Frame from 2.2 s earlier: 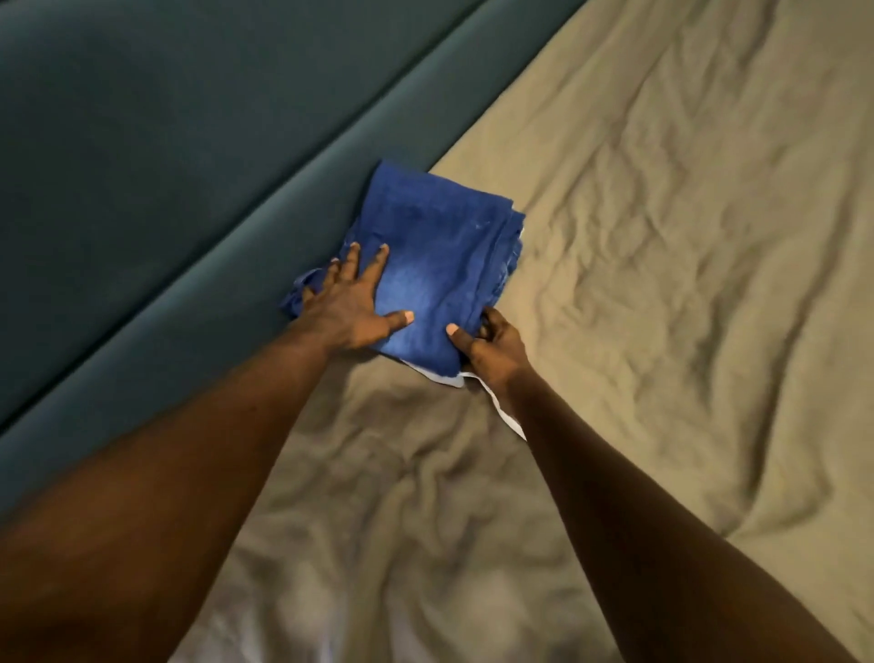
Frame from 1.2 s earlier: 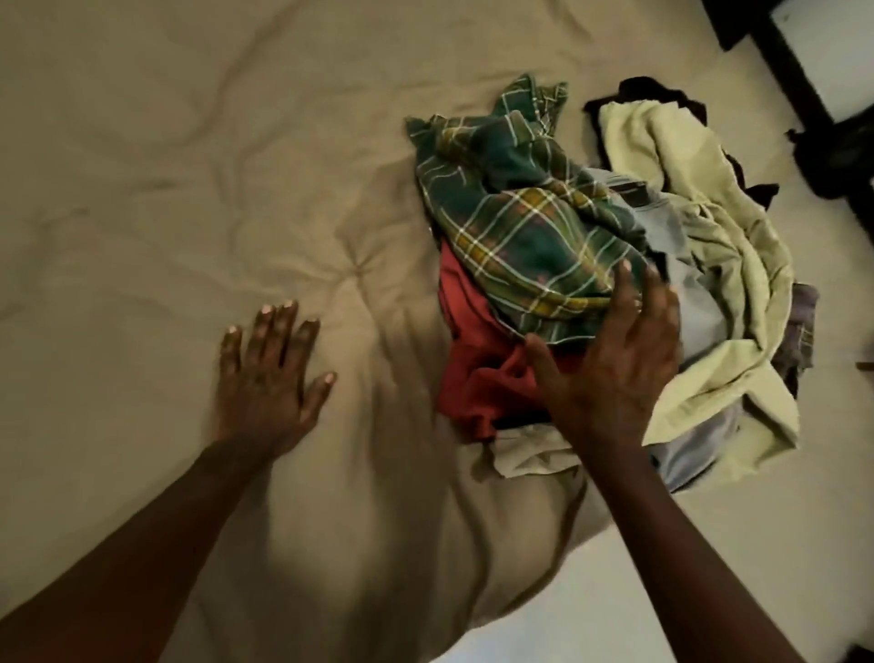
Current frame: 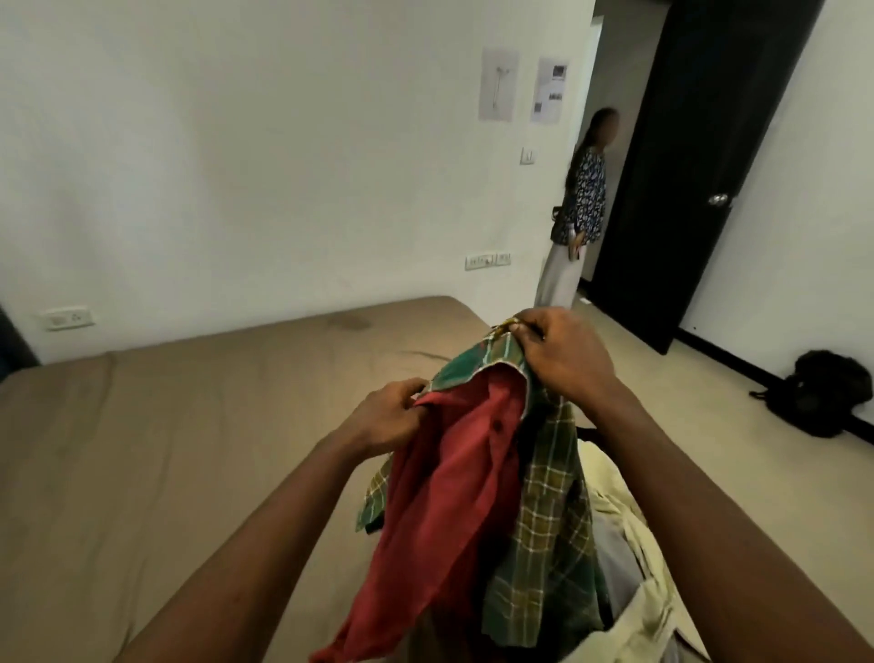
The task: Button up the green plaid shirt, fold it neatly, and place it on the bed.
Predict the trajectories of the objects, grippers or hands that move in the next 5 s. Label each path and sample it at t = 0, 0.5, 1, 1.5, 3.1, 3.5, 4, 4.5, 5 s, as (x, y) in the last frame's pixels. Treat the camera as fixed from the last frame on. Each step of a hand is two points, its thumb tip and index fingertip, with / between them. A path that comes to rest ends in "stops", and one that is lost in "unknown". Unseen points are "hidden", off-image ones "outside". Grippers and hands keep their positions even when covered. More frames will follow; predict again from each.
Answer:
green plaid shirt: (535, 492) (486, 392) (246, 249) (104, 261) (334, 443) (298, 450) (202, 634) (194, 634) (129, 584)
red shirt: (437, 513) outside stops
left hand: (428, 414)/(440, 399) (456, 335)/(457, 311) outside outside (366, 389)/(299, 333) (209, 416)/(238, 396) (180, 327)/(181, 323) (60, 505)/(39, 446) unknown
right hand: (512, 325)/(505, 326) outside unknown

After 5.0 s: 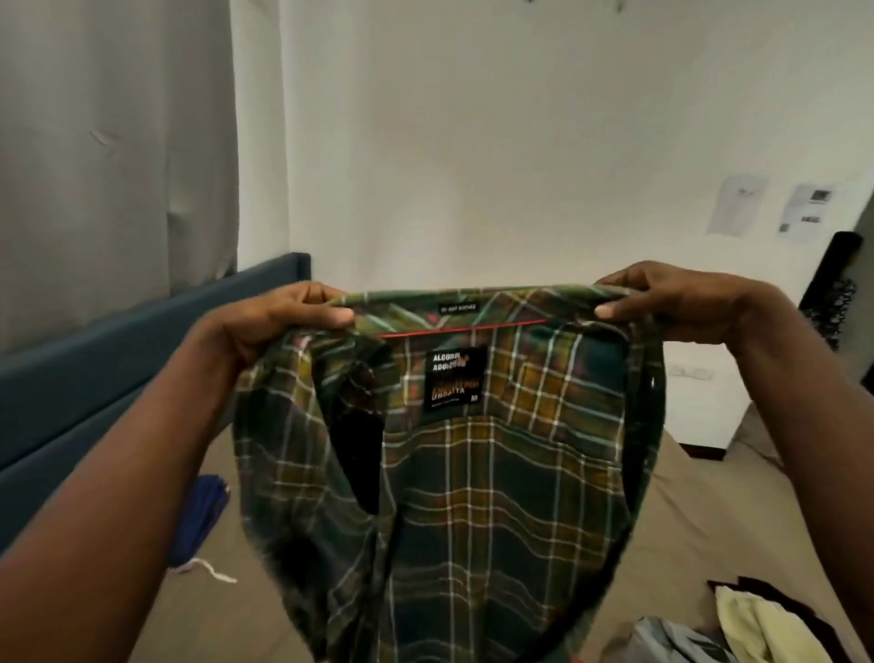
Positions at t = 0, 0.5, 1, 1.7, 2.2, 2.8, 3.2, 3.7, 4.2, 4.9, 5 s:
green plaid shirt: (457, 478) outside outside outside outside outside outside outside stops
left hand: (357, 333)/(365, 342) (373, 520)/(362, 524) (478, 651)/(483, 632) (508, 650)/(508, 646) (471, 611)/(475, 598) (453, 593)/(452, 591) (446, 603)/(451, 600) (439, 618)/(444, 616) (452, 625)/(448, 618) (448, 623)/(456, 616) (452, 623)/(459, 620)
right hand: (590, 324)/(583, 328) (508, 529)/(505, 544) outside/(487, 651) (504, 662)/(508, 648) (474, 623)/(484, 606) (452, 609)/(458, 591) (452, 611)/(458, 597) (451, 627)/(456, 607) (457, 635)/(461, 614) (462, 616)/(464, 614) (463, 618)/(468, 611)

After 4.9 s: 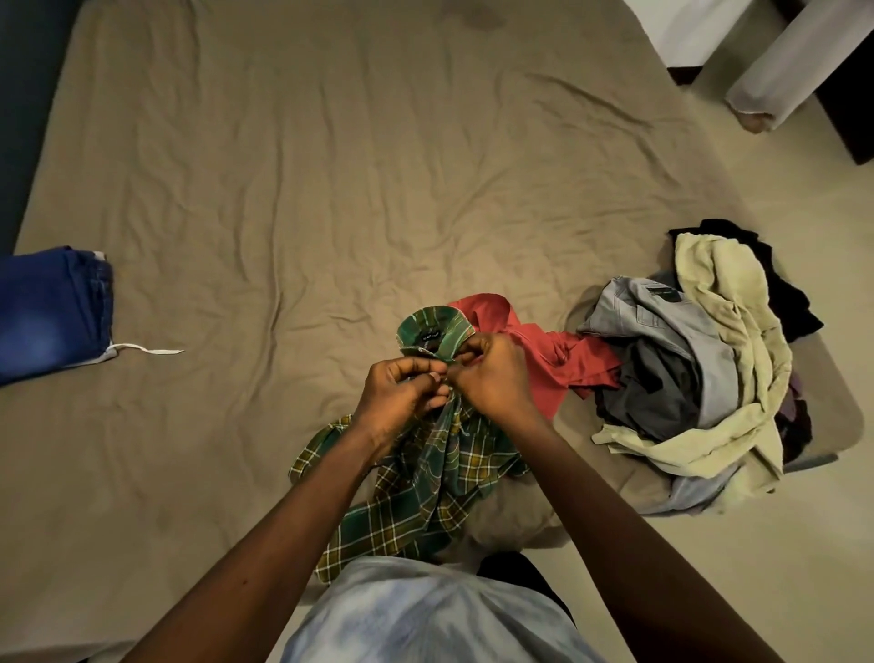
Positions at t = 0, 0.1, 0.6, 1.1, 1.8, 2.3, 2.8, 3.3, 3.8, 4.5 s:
green plaid shirt: (421, 465) (422, 463) (432, 447) (428, 450) (414, 452) (409, 388) (384, 383) (402, 386) (394, 372) (405, 402)
left hand: (435, 381)/(444, 373) (440, 379)/(449, 375) (451, 352)/(451, 341) (440, 353)/(451, 357) (427, 320)/(424, 315) (354, 250)/(327, 271) (327, 203)/(339, 207) (368, 235)/(368, 225) (358, 181)/(363, 172) (404, 337)/(407, 326)
right hand: (452, 370)/(455, 371) (453, 371)/(458, 365) (461, 353)/(464, 330) (457, 357)/(458, 339) (430, 348)/(435, 320) (454, 259)/(444, 224) (415, 283)/(414, 280) (432, 269)/(436, 275) (434, 294)/(437, 300) (431, 338)/(431, 342)

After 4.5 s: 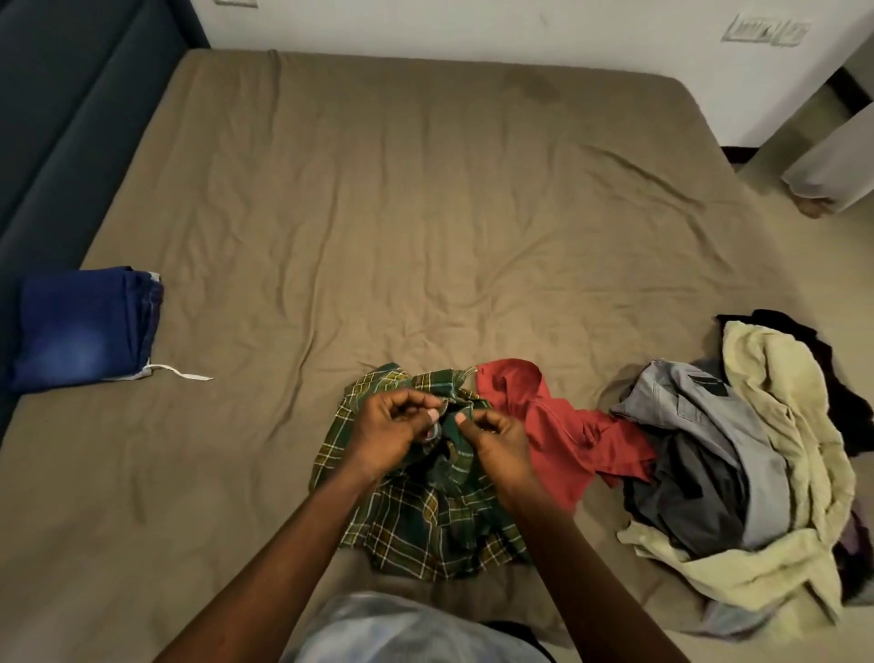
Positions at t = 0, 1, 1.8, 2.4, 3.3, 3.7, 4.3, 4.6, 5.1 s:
green plaid shirt: (423, 485) (418, 497) (424, 498) (425, 505) (417, 509) (423, 502) (426, 496) (432, 495) (415, 489)
left hand: (432, 416)/(436, 405) (405, 410)/(408, 401) (428, 434)/(429, 424) (434, 428)/(441, 417) (441, 427)/(446, 426) (439, 419)/(434, 403) (443, 417)/(440, 395) (423, 394)/(427, 400) (366, 333)/(372, 333)
right hand: (458, 418)/(458, 421) (441, 469)/(446, 483) (442, 438)/(444, 430) (444, 434)/(448, 427) (446, 428)/(446, 421) (452, 418)/(447, 407) (463, 396)/(460, 389) (479, 353)/(475, 355) (461, 418)/(474, 419)

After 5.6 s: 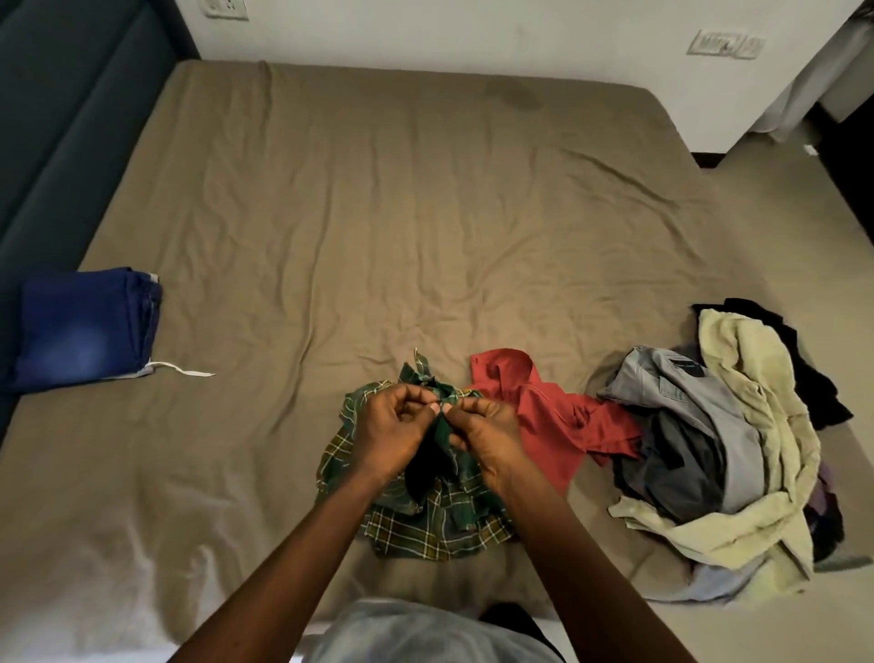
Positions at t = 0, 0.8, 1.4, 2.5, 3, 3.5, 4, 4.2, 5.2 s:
green plaid shirt: (423, 478) (435, 483) (436, 490) (442, 476) (443, 477) (426, 455) (415, 410) (408, 429) (418, 428)
left hand: (435, 407)/(435, 402) (442, 409)/(444, 407) (442, 426)/(450, 412) (451, 399)/(452, 391) (442, 379)/(451, 369) (368, 341)/(368, 343) (394, 290)/(387, 286) (402, 353)/(401, 352) (418, 427)/(418, 420)
right hand: (443, 414)/(442, 414) (450, 417)/(447, 411) (460, 413)/(463, 411) (457, 394)/(452, 394) (448, 387)/(455, 372) (458, 387)/(462, 379) (441, 345)/(438, 346) (419, 388)/(418, 394) (419, 434)/(423, 430)

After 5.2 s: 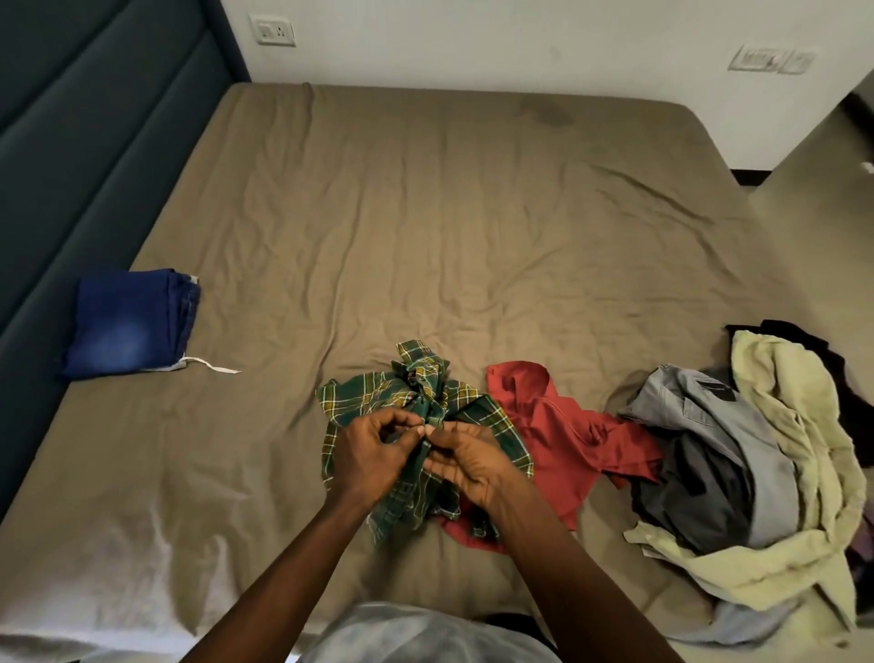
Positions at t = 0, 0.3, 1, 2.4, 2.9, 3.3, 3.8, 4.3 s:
green plaid shirt: (421, 431) (418, 434) (422, 438) (432, 412) (440, 434) (436, 366) (429, 415) (425, 432)
left hand: (420, 430)/(421, 423) (423, 423)/(427, 413) (428, 415)/(430, 388) (447, 396)/(443, 388) (427, 406)/(416, 405) (377, 234)/(353, 240) (454, 410)/(461, 411) (443, 457)/(449, 453)
right hand: (422, 436)/(425, 433) (428, 428)/(428, 421) (450, 415)/(450, 407) (458, 388)/(452, 383) (459, 382)/(456, 381) (509, 256)/(515, 265) (461, 425)/(458, 423) (455, 464)/(454, 459)

